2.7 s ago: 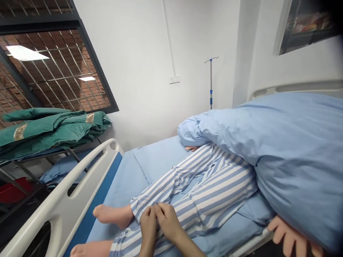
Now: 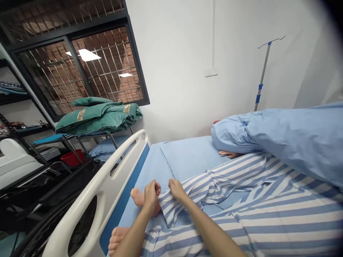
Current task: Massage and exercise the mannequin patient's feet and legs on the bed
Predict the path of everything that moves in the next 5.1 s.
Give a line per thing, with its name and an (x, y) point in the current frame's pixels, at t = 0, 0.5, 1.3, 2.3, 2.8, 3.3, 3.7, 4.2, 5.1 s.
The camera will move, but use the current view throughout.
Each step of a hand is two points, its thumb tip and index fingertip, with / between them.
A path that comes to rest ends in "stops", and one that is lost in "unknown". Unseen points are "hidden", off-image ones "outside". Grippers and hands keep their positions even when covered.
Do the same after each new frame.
left hand: (155, 180)/(160, 188) (179, 178)/(181, 184) (216, 164)/(218, 173) (164, 204)/(164, 217) (164, 234)/(160, 250) (200, 205)/(198, 219) (214, 204)/(212, 216) (242, 205)/(239, 215) (250, 204)/(251, 218)
right hand: (171, 177)/(168, 185) (189, 175)/(188, 181) (226, 159)/(225, 164) (185, 216)/(188, 225) (169, 237)/(173, 251) (201, 225)/(204, 240) (221, 221)/(222, 234) (246, 207)/(250, 223) (272, 199)/(274, 209)

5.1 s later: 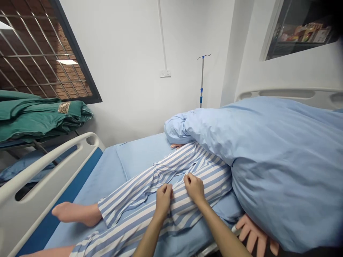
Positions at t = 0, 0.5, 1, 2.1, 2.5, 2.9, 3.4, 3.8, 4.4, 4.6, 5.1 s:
mannequin's right leg in striped pajamas: (108, 209) (108, 209) (108, 209) (108, 209) (109, 208) (118, 208) (112, 211) (115, 210) (115, 208) (116, 207) (106, 215)
left hand: (170, 185)/(170, 196) (128, 211)/(129, 216) (119, 217)/(121, 221) (115, 222)/(119, 222) (115, 223)/(122, 222) (102, 232)/(107, 231) (96, 231)/(100, 217) (103, 224)/(105, 214) (110, 221)/(108, 215) (105, 218)/(107, 210) (89, 233)/(95, 219)
right hand: (186, 176)/(188, 183) (185, 179)/(188, 185) (184, 180)/(188, 186) (102, 206)/(101, 196) (101, 224)/(101, 209) (106, 219)/(107, 209) (103, 216)/(106, 211) (107, 220)/(108, 210) (110, 223)/(111, 210) (108, 215)/(110, 206) (100, 229)/(97, 214)

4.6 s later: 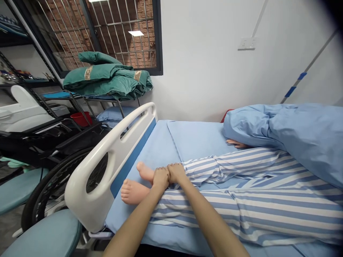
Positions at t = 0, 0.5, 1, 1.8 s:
left hand: (167, 178)/(167, 172) (160, 184)/(162, 175) (161, 183)/(162, 176) (163, 178)/(163, 174)
right hand: (168, 177)/(169, 170) (164, 185)/(162, 172) (161, 183)/(161, 174) (164, 178)/(163, 173)

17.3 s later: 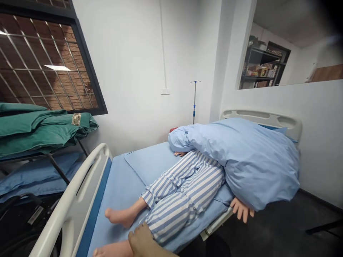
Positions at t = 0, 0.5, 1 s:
mannequin's left leg in striped pajamas: (143, 237) (143, 239) (142, 230)
right hand: outside outside/(132, 237) (120, 254)/(118, 239)

